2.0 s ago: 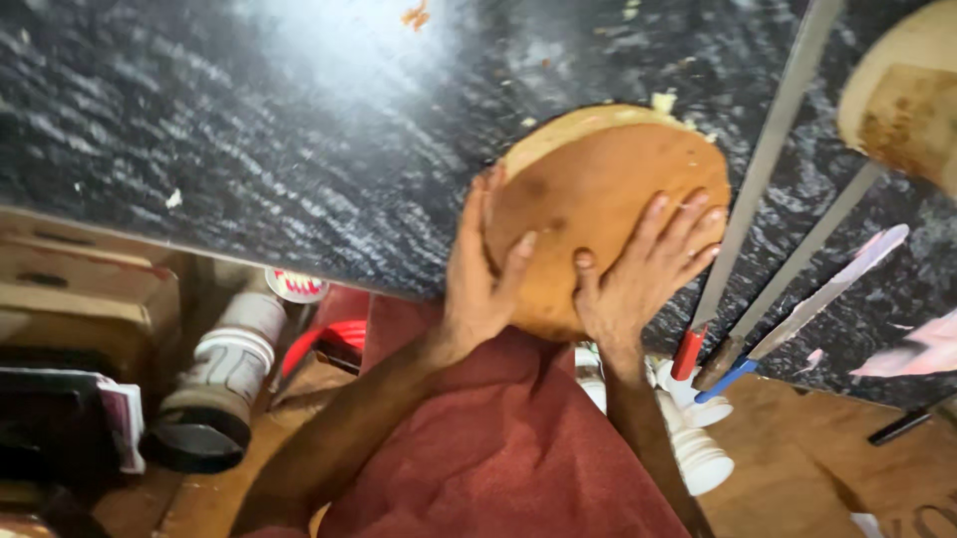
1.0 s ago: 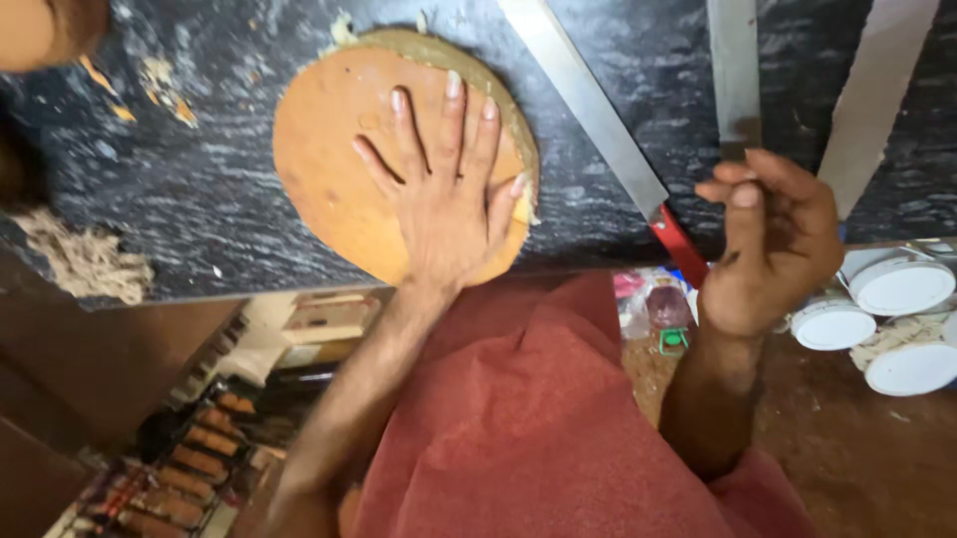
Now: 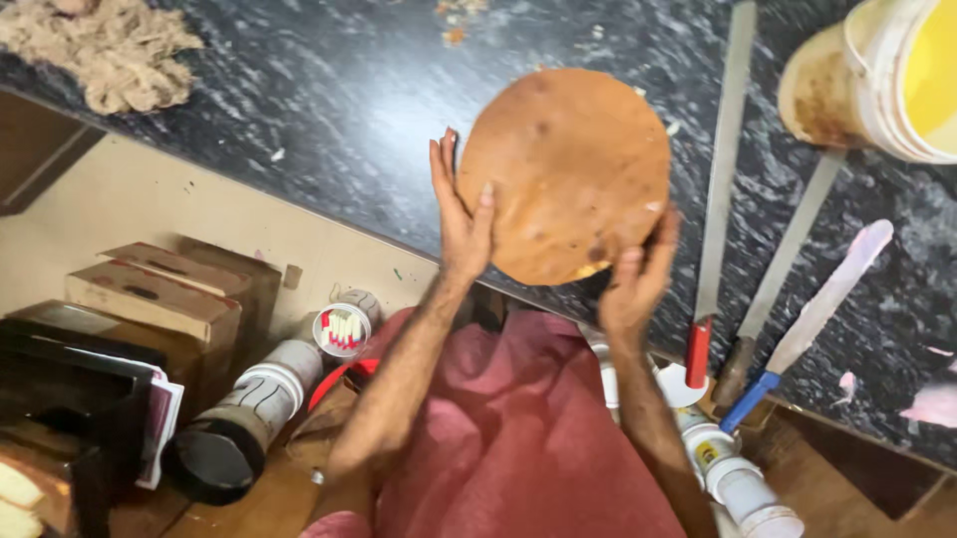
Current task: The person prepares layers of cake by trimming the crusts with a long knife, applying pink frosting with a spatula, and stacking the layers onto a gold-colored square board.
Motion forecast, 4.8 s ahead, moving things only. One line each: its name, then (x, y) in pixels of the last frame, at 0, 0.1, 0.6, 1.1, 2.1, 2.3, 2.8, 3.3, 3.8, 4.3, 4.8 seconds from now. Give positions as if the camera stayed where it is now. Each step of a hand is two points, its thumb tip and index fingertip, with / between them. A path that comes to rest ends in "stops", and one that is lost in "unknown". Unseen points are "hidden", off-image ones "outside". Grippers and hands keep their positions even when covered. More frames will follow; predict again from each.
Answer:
large round layered sponge cake: (564, 176) (557, 174) (555, 180) (554, 182) (561, 169) (552, 171) (551, 169) (548, 162) (579, 186) stops
left hand: (487, 192)/(430, 151) (477, 195)/(423, 157) (361, 197)/(319, 153) (506, 181)/(507, 142) (648, 204)/(661, 139) (646, 194)/(656, 132) (606, 153)/(600, 102) (505, 225)/(444, 191) (252, 340)/(227, 325) (414, 360)/(406, 344) (440, 333)/(437, 327)
right hand: (621, 245)/(678, 203) (600, 207)/(673, 158) (513, 163)/(552, 105) (539, 175)/(567, 110) (669, 207)/(686, 145) (696, 196)/(678, 133) (638, 152)/(680, 82) (526, 202)/(550, 131) (393, 309)/(395, 241) (342, 257)/(345, 230) (432, 119)/(428, 104)

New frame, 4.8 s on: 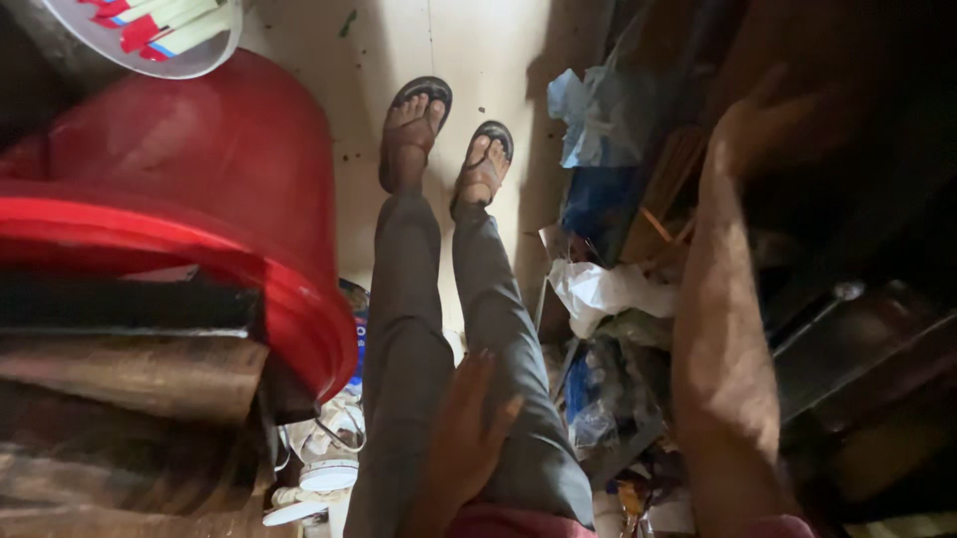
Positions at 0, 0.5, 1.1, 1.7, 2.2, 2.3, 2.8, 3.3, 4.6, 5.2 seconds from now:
left hand: (515, 402)/(488, 356) (558, 426)/(536, 365) outside unknown
right hand: (777, 79)/(831, 81) outside (729, 116)/(776, 53) outside outside outside outside outside outside outside

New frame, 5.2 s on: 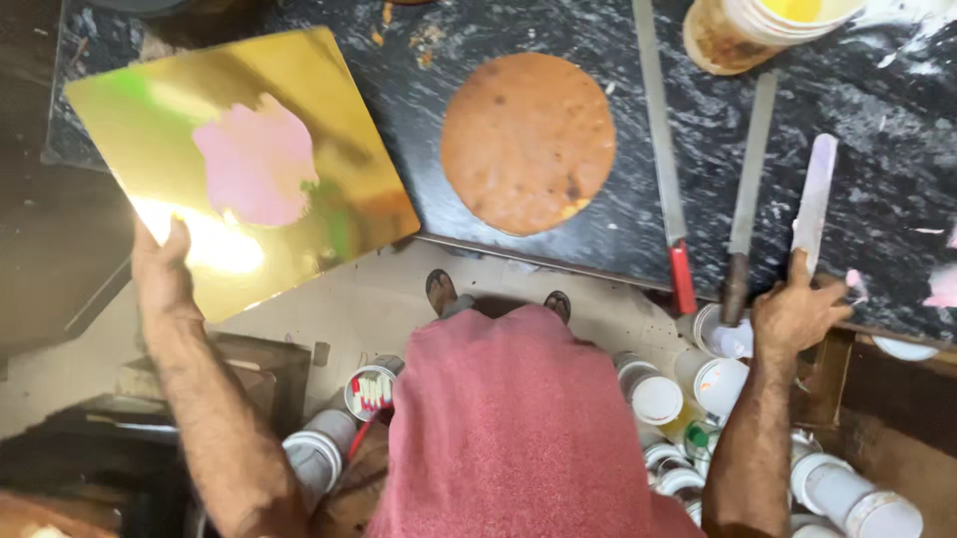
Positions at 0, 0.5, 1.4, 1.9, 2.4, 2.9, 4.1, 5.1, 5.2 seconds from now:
large round layered sponge cake: (528, 143) (515, 133) (503, 115) (310, 115) (252, 121) (266, 129) (365, 124) (418, 125) (414, 126)
gold square cake board: (242, 167) (315, 160) (315, 160) (315, 160) (315, 160) (359, 154) (394, 155) (419, 151) (419, 151)
long red-handled knife: (661, 149) (661, 149) (661, 149) (661, 149) (661, 149) (661, 149) (661, 149) (550, 212) (521, 209)
blue-handled frosting spatula: (809, 227) (792, 245) stops
left hand: (194, 216)/(167, 184) (410, 184)/(394, 162) (482, 148)/(481, 164) (306, 148)/(303, 146) (256, 160)/(253, 165) (256, 206)/(239, 214) (330, 246)/(331, 267) (491, 173)/(504, 133) (489, 174)/(501, 136)
right hand: (777, 284)/(797, 247) (610, 190)/(623, 190) (593, 130)/(596, 130) (425, 132)/(433, 112) (354, 129)/(359, 109) (378, 140)/(392, 120) (499, 241)/(513, 230) (522, 278)/(534, 275) (494, 278)/(502, 279)

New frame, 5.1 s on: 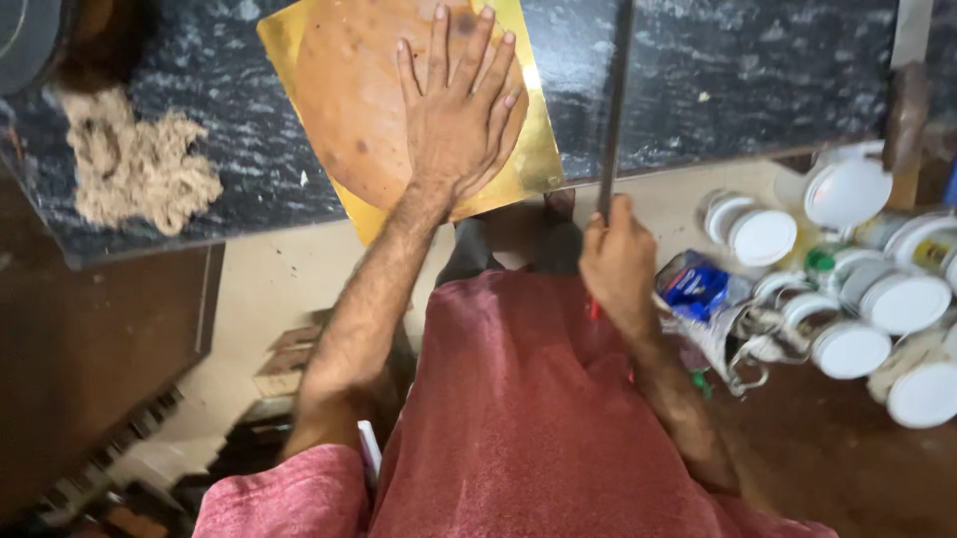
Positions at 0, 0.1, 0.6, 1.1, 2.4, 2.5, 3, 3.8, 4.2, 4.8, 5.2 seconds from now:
large round layered sponge cake: (401, 97) (390, 98) (366, 121) (400, 122) (343, 138) (330, 140) (301, 214) (240, 324) outside outside outside
gold square cake board: (410, 96) (410, 96) (410, 96) (410, 96) (420, 113) (416, 112) (391, 161) (327, 218) (108, 91) (45, 137) (45, 137)
long red-handled knife: (612, 127) (570, 141) (508, 191) (522, 184) (536, 52) (536, 52) (536, 52) (536, 52) (536, 52) (619, 8) (439, 130)
left hand: (514, 100)/(512, 37) (512, 102)/(510, 42) (511, 107)/(510, 59) (513, 105)/(512, 54) (355, 111)/(313, 67) (354, 123)/(307, 81) (313, 233)/(340, 218) (323, 314)/(308, 271) (127, 223)/(145, 179) (193, 78)/(212, 50) outside
right hand: (595, 213)/(608, 204) (562, 226)/(571, 223) (517, 263)/(525, 247) (522, 246)/(531, 232) (492, 125)/(546, 60) (496, 124)/(547, 58) (476, 145)/(495, 71) (350, 199)/(301, 106) (394, 41)/outside (615, 176)/(637, 139) (522, 249)/(522, 217)

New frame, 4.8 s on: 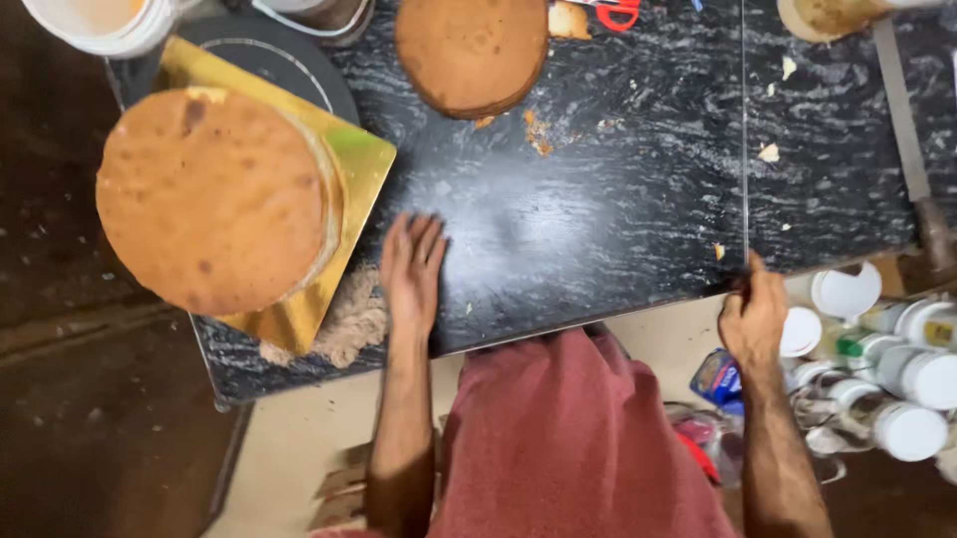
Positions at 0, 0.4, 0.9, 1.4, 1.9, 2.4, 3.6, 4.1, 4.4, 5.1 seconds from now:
smaller round sponge cake: (471, 48) (483, 35) (540, 104) (556, 216) (554, 217) hidden (611, 208) (615, 211) (612, 224) (602, 220)
long red-handled knife: (745, 179) (616, 266) (752, 196) stops
long wooden-handled knife: (908, 142) (908, 142) (908, 142) (937, 172) (771, 159) (786, 190) (658, 183) (725, 230) (760, 234) (704, 253)
left hand: (395, 239)/(399, 218) (422, 43)/(426, 51) (477, 141)/(471, 122) (514, 229)/(463, 228) (512, 242)/(474, 230) unknown
right hand: (731, 291)/(744, 262) (662, 357)/(656, 330) (861, 244)/(895, 215) (913, 241)/(908, 218) (786, 263)/(774, 251) (761, 288)/(781, 277) (678, 231)/(674, 205) (745, 309)/(739, 299) (760, 297)/(744, 297) (721, 311)/(716, 272)

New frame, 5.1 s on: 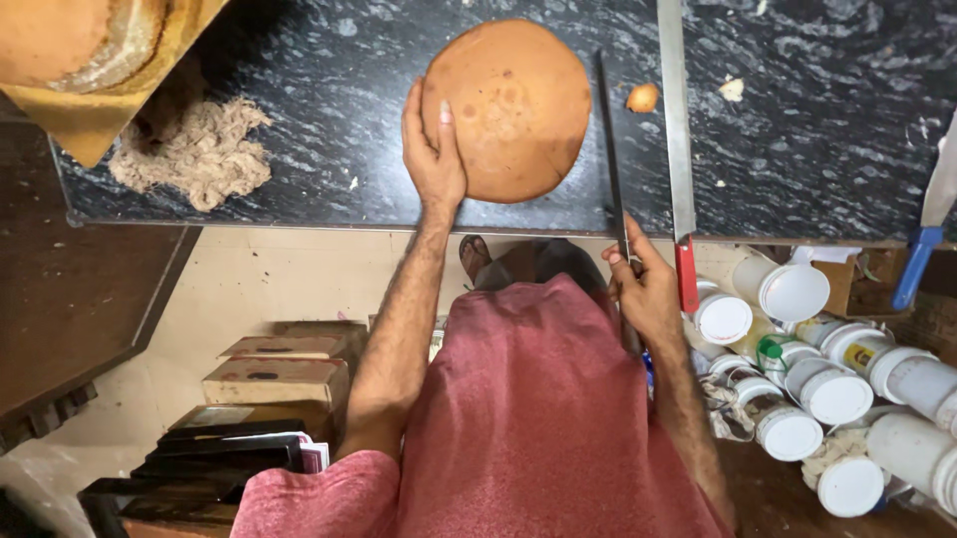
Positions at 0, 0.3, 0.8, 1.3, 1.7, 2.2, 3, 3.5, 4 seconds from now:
smaller round sponge cake: (505, 111) (508, 110) (508, 108) (528, 116) (462, 103) (456, 105) (483, 129) (489, 129) (488, 135)
long wooden-handled knife: (615, 187) (599, 193) (609, 184) (623, 179) (617, 188) (633, 188) (648, 188) (620, 191) (591, 187)
left hand: (444, 110)/(416, 82) (454, 106)/(416, 82) (459, 103)/(417, 81) (477, 125)/(464, 94) (390, 128)/(406, 99) (461, 89)/(398, 45) (469, 57)/(409, 22) (499, 103)/(449, 42) (442, 142)/(398, 114)
right hand: (616, 256)/(626, 214) (595, 252)/(607, 206) (603, 248)/(614, 203) (620, 250)/(630, 205) (616, 251)/(625, 209) (618, 249)/(627, 222) (631, 244)/(628, 221) (621, 244)/(622, 212) (606, 250)/(610, 209)

